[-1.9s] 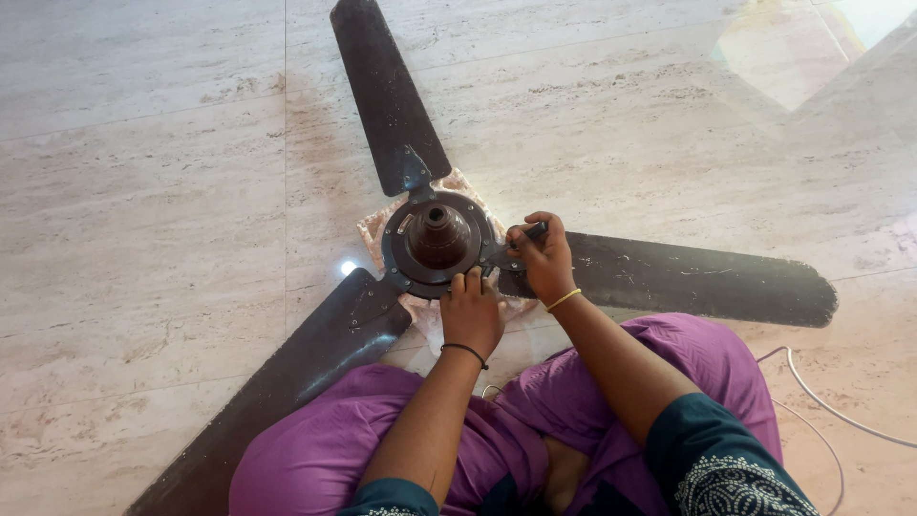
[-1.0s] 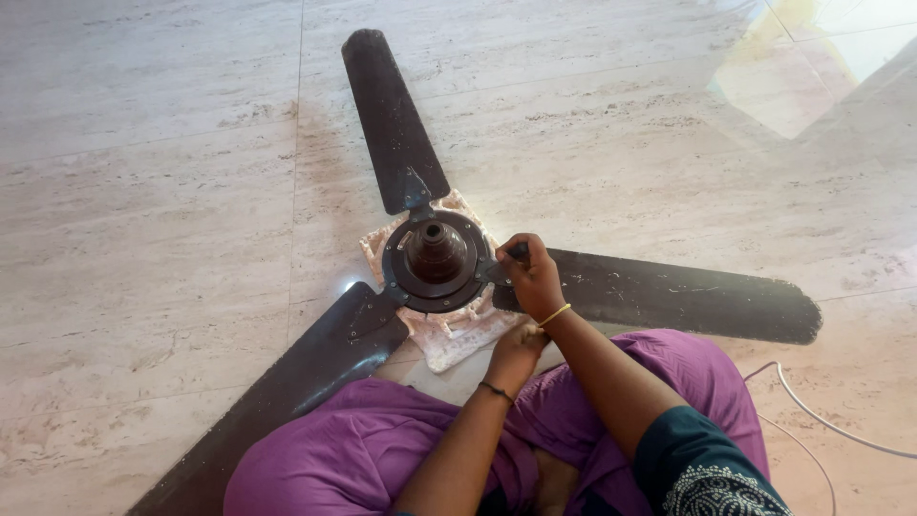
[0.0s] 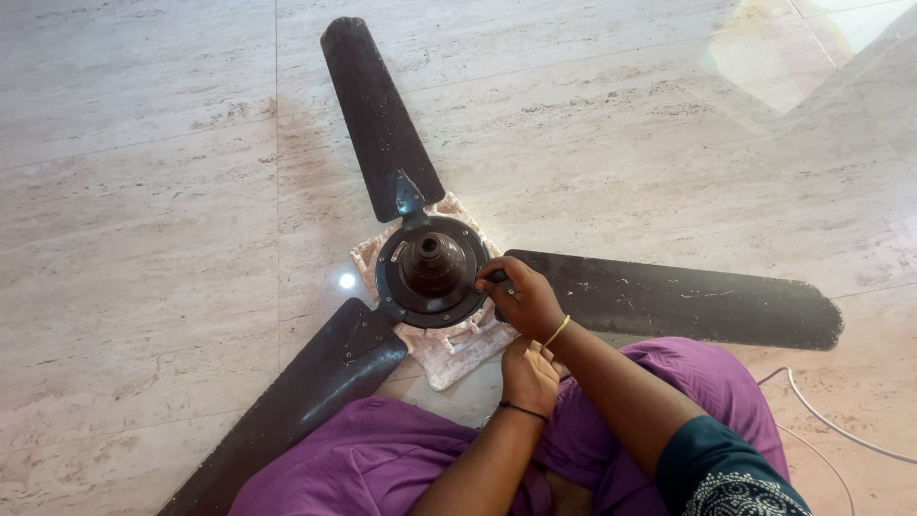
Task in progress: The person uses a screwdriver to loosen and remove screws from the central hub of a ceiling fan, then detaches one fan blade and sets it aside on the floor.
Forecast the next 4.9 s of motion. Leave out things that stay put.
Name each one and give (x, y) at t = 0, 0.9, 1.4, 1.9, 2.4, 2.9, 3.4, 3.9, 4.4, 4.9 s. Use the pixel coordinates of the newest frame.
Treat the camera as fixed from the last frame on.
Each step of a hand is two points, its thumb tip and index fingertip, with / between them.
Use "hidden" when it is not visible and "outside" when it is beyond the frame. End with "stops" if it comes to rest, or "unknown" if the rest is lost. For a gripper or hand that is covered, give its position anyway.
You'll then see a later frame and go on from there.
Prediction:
black-handled screwdriver: (494, 277) (488, 273) (491, 274) (493, 276) (513, 255) (491, 252) (478, 264) (472, 267) hidden hidden
left hand: (528, 331)/(541, 320) (519, 311)/(557, 302) (526, 326)/(537, 325) (533, 337)/(540, 322) (515, 325)/(552, 323) (524, 310)/(535, 316) (524, 319)/(537, 309) (522, 321)/(538, 310) (522, 326)/(538, 317) (546, 345)/(558, 331)
right hand: (479, 286)/(484, 273) (472, 288)/(475, 268) (474, 287)/(477, 268) (474, 290)/(476, 269) (503, 254)/(511, 244) (484, 261)/(494, 233) (474, 273)/(479, 251) (467, 271)/(469, 262) (469, 273)/(469, 273) (459, 290)/(460, 283)

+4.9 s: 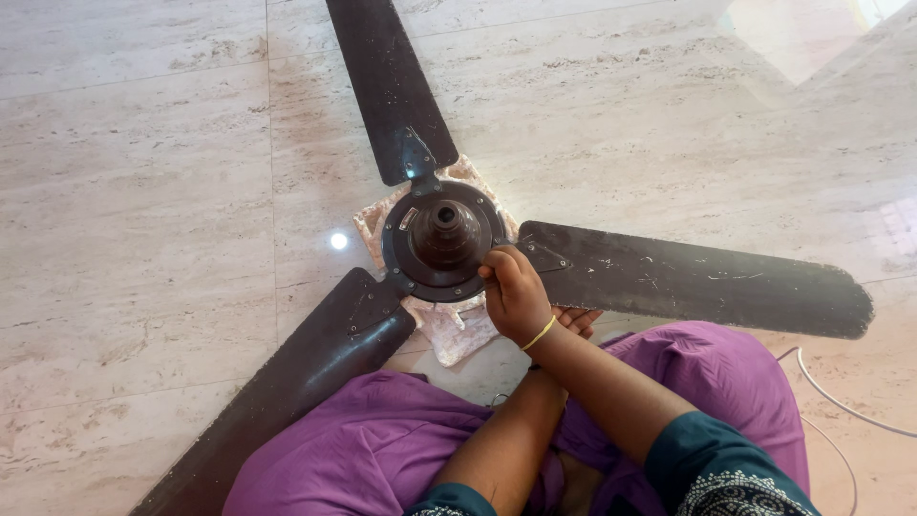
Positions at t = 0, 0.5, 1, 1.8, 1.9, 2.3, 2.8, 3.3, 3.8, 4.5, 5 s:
black-handled screwdriver: hidden hidden hidden (519, 261) (519, 265) (519, 268) (519, 272) (524, 264) (524, 245) (514, 243) (509, 247)
left hand: (564, 320)/(576, 305) (541, 307)/(575, 308) (551, 294)/(571, 314) (558, 297)/(585, 310) (557, 297)/(586, 311) (552, 296)/(588, 311) (527, 298)/(569, 307) (503, 302)/(532, 302) (539, 300)/(572, 297) (553, 304)/(583, 306) (561, 308)/(588, 312)
right hand: (485, 271)/(487, 264) (481, 267)/(484, 269) (496, 246)/(497, 244) (544, 244)/(526, 247) (545, 243)/(526, 254) (505, 255)/(507, 279) (534, 244)/(529, 270) (550, 239)/(543, 263) (550, 230)/(534, 241) (536, 226)/(527, 227) (525, 228)/(517, 230)

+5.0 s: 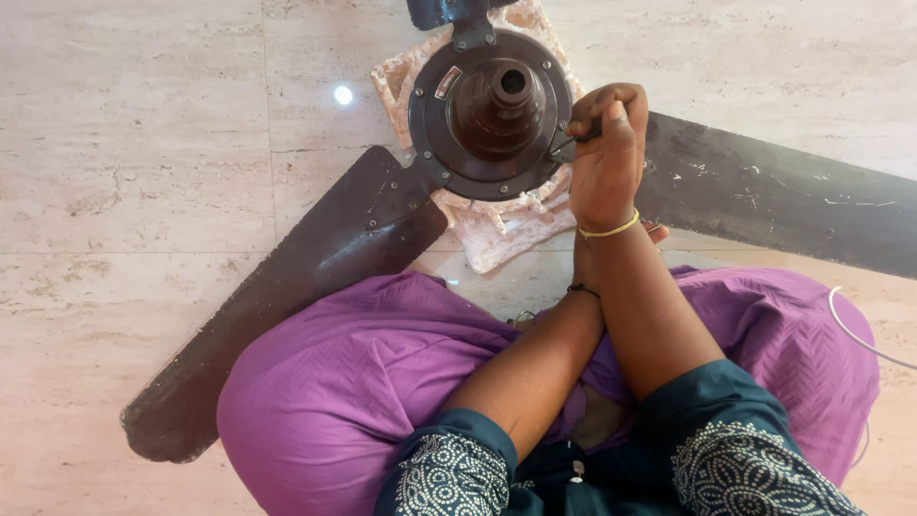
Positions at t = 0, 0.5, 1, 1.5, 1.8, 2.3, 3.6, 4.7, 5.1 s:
black-handled screwdriver: (586, 133) (568, 147) (580, 147) (591, 138) (590, 135) (587, 141) (584, 137) (594, 139) (577, 146)
left hand: (608, 214)/(640, 221) (633, 223)/(625, 218) (605, 200)/(631, 219) stops
right hand: (616, 109)/(603, 110) (604, 94)/(595, 138) (589, 153)/(594, 136) (604, 145)/(608, 119) (600, 131)/(602, 106) (601, 139)/(592, 114) (630, 124)/(633, 109) (605, 138)/(625, 114) (601, 153)/(584, 137)

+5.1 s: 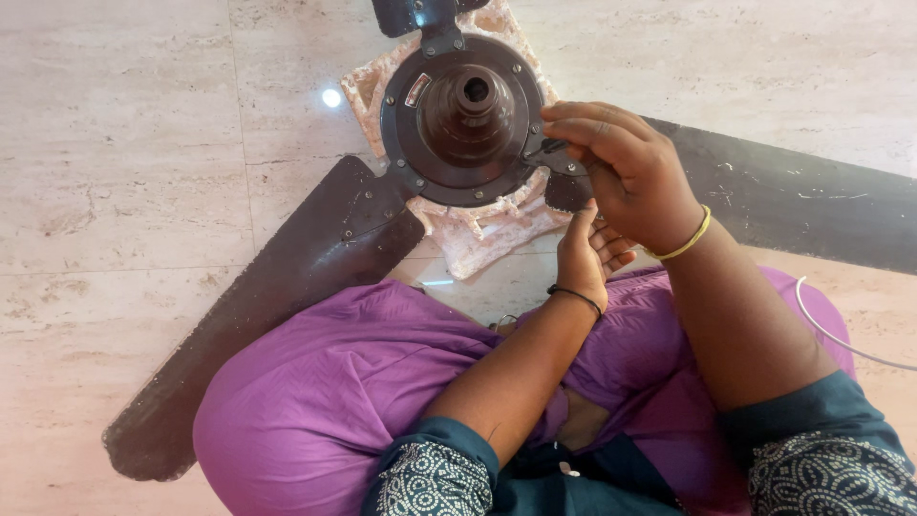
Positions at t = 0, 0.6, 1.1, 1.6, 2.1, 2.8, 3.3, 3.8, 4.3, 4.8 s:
left hand: (587, 204)/(614, 215) (589, 202)/(614, 215) (584, 205)/(612, 212) (584, 209)/(612, 215) (588, 208)/(611, 220) (591, 206)/(617, 219) (641, 229)/(653, 238) (680, 253)/(674, 261) (701, 262)/(677, 264) (710, 269)/(677, 266)
right hand: (577, 151)/(557, 137) (565, 125)/(560, 101) (548, 162)/(542, 135) (549, 153)/(542, 134) (541, 157)/(554, 135) (531, 169)/(536, 151) (498, 259)/(494, 254) (473, 230)/(472, 225) (472, 235)/(468, 226) (500, 262)/(466, 220)

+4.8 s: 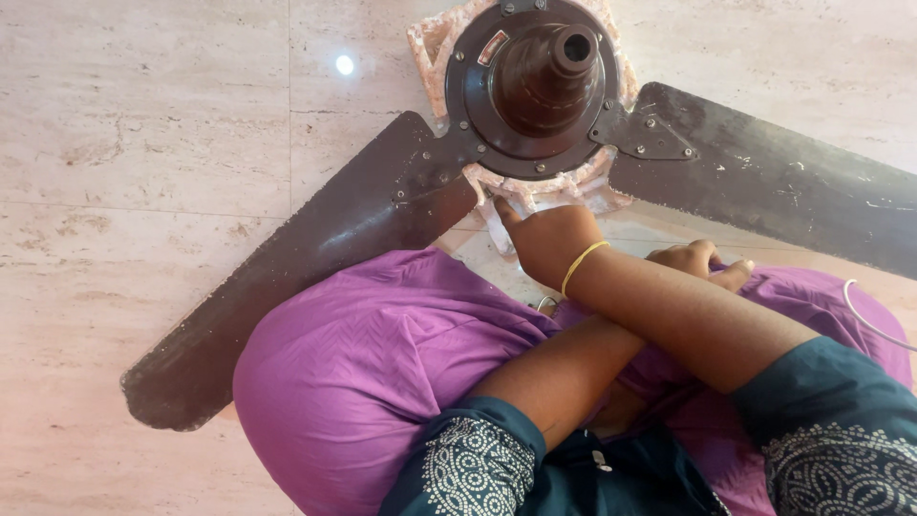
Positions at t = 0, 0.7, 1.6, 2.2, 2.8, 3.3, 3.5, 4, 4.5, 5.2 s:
black-handled screwdriver: hidden hidden hidden hidden hidden hidden hidden hidden (729, 95) (673, 80)
left hand: (749, 270)/(709, 265) (748, 269)/(708, 267) (744, 269)/(704, 267) (742, 271)/(704, 268) (742, 270)/(705, 268) (740, 273)/(703, 269) (740, 272)/(705, 272) (732, 275)/(700, 266) (696, 244)/(651, 225) (672, 209)/(685, 219)
right hand: (533, 244)/(500, 196) (513, 252)/(493, 192) (512, 250)/(492, 190) (511, 252)/(493, 189) (508, 252)/(491, 188) (514, 249)/(491, 187) (512, 250)/(492, 189) (529, 257)/(497, 202) (713, 95)/(772, 74) (660, 72)/(694, 32)

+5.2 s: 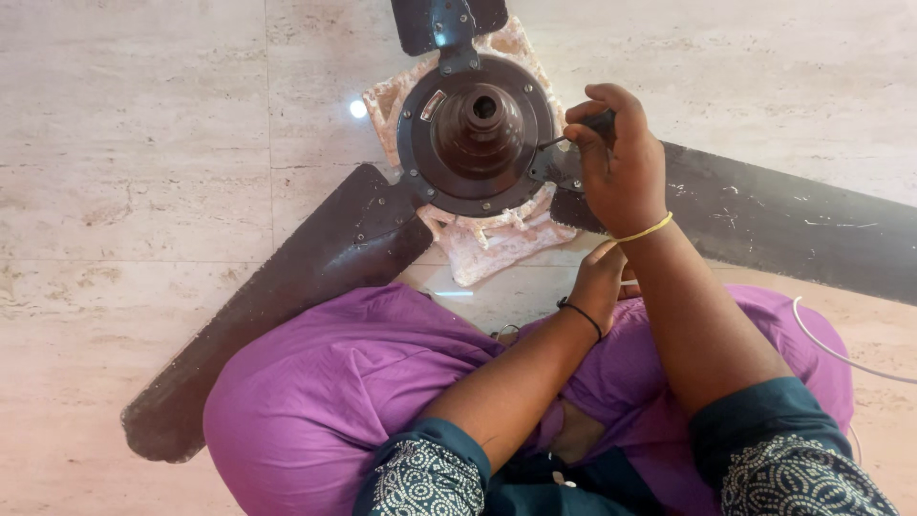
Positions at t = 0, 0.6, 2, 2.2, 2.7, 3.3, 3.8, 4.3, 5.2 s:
black-handled screwdriver: (585, 129) (585, 128) (573, 139) (580, 138) (565, 161) (586, 145) (598, 136) (598, 145) (589, 162)
right hand: (574, 123)/(593, 90) (567, 124)/(585, 83) (548, 149)/(567, 124) (555, 145)/(580, 121) (538, 179)/(558, 145) (555, 156)/(581, 129) (560, 142)/(599, 115) (558, 151)/(597, 126) (553, 166)/(593, 146)

